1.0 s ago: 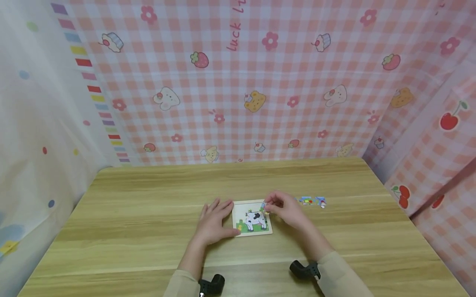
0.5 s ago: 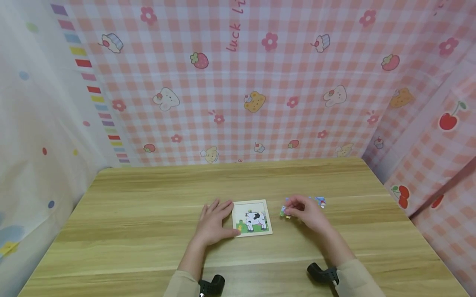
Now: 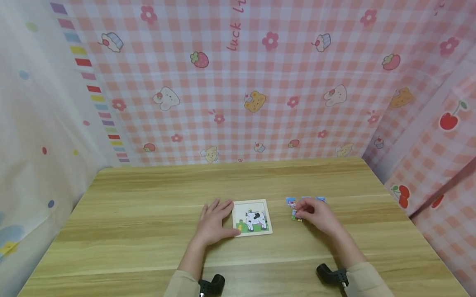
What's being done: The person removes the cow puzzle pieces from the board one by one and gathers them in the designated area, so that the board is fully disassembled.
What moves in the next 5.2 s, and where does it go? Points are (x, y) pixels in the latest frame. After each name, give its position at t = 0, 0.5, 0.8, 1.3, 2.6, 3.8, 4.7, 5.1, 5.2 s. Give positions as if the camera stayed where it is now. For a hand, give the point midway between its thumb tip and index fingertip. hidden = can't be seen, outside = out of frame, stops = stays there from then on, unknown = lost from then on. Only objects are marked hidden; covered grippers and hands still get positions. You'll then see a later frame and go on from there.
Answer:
right hand: (291, 210) (290, 210) (290, 210) (289, 210) (259, 208) (246, 212) stops

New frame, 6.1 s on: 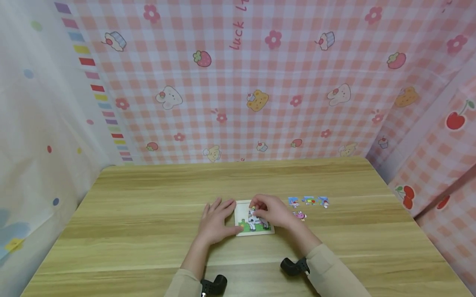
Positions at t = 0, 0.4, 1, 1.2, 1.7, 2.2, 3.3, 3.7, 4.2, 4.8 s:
white cow body puzzle piece: (253, 214) (260, 213) (290, 211) (300, 211) (316, 215) stops
right hand: (250, 208) (257, 205) (287, 203) (297, 203) (310, 206) (308, 207) (294, 205) (272, 211) (259, 208) (258, 209)

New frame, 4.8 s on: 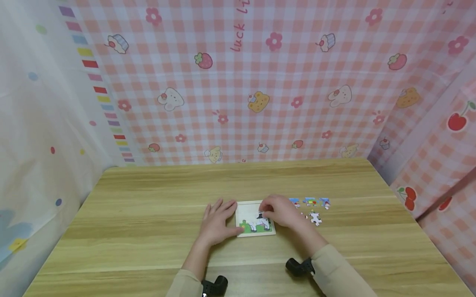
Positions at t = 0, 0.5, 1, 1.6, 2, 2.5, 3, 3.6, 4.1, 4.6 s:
black-spotted cow back puzzle piece: (262, 216) (261, 216) (261, 216) (261, 216) (261, 216) (262, 217) (262, 217) (265, 214) (274, 213) (295, 212)
right hand: (259, 210) (259, 212) (258, 211) (258, 211) (258, 211) (259, 212) (260, 212) (262, 209) (271, 207) (291, 205)

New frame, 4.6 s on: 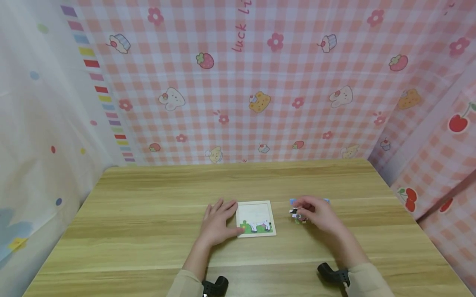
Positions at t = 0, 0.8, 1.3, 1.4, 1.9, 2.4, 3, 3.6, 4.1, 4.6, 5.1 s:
black-spotted cow back puzzle piece: (296, 213) (322, 215) (332, 218) stops
right hand: (292, 206) (317, 208) (325, 211) (325, 211) (324, 211) (323, 212) (323, 210) (295, 212) (267, 217) (251, 218) (246, 219)

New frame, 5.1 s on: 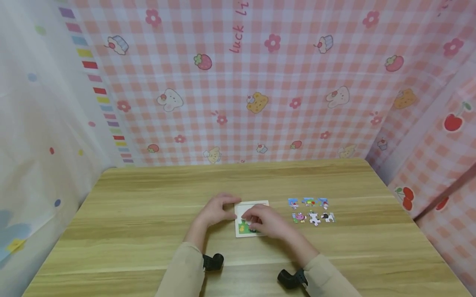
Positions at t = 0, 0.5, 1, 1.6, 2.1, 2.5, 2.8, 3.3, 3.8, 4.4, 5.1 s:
green grass corner puzzle piece: (244, 228) (244, 228) (243, 227) (244, 225) (244, 225) (244, 226) (244, 226) (244, 228) (244, 228) (251, 225) (300, 233)
right hand: (244, 219) (243, 219) (241, 223) (241, 223) (241, 222) (241, 222) (240, 223) (241, 221) (242, 221) (249, 218) (296, 224)

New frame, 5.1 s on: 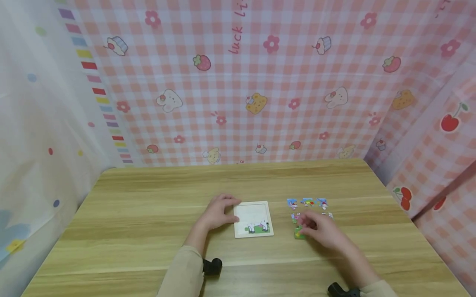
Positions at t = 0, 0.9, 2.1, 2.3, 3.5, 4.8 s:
right hand: (294, 224) (296, 225) (295, 222) (288, 223) (250, 223) (249, 223)

